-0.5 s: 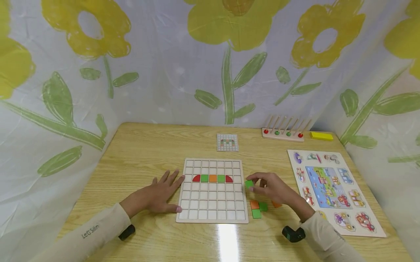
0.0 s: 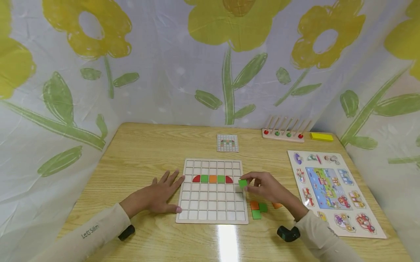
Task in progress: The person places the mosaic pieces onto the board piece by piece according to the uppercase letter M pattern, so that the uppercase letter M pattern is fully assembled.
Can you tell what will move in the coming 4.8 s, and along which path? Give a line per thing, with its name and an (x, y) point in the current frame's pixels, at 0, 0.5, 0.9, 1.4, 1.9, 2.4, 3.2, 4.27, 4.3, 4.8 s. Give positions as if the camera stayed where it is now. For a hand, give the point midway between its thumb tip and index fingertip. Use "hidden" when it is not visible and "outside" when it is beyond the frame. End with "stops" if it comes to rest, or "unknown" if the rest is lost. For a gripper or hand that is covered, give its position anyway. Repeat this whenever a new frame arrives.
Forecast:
green square mosaic tile: (243, 183) (234, 183) (229, 182) (222, 183) (216, 185) (210, 186) (207, 186) (201, 186) stops
right hand: (236, 183) (229, 183) (223, 182) (217, 183) (210, 185) (205, 185) (202, 186) (196, 186) stops

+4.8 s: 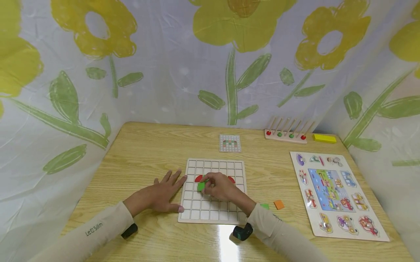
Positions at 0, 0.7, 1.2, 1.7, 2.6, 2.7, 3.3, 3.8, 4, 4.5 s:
right hand: (197, 186) (194, 186) (194, 186) (195, 186) (199, 183) (203, 182) (233, 187) (260, 194) (268, 196) (271, 202)

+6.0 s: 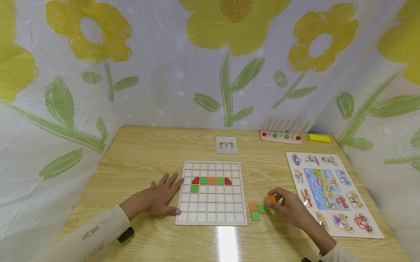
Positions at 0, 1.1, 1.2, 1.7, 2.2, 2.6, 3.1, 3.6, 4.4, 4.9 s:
orange square mosaic tile: (271, 199) (245, 202) (243, 202) (234, 203) (226, 201) (221, 200) (214, 199) (208, 198) (199, 197) (196, 197)
right hand: (261, 196) (236, 201) (234, 202) (225, 203) (218, 201) (213, 200) (208, 198) (203, 198) (195, 197) (192, 197)

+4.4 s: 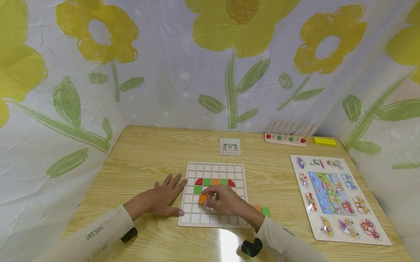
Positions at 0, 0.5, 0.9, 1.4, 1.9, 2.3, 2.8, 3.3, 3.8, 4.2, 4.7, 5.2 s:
right hand: (198, 198) (196, 198) (194, 197) (194, 198) (194, 198) (195, 198) (196, 198) (194, 198) (215, 191) (239, 195) (257, 206) (258, 211)

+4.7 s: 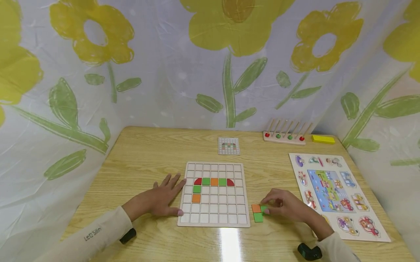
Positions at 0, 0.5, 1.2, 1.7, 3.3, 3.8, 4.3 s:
green square mosaic tile: (264, 209) (265, 212) (267, 212) (269, 212) (251, 195) (242, 194) (237, 193)
right hand: (256, 205) (257, 210) (257, 212) (259, 211) (243, 193) (236, 192) (230, 192)

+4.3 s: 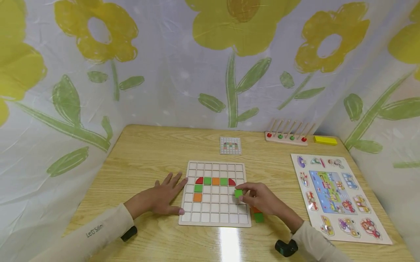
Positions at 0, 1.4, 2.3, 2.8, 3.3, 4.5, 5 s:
green square mosaic tile: (238, 193) (223, 188) (217, 189) stops
right hand: (232, 192) (217, 188) (211, 188) stops

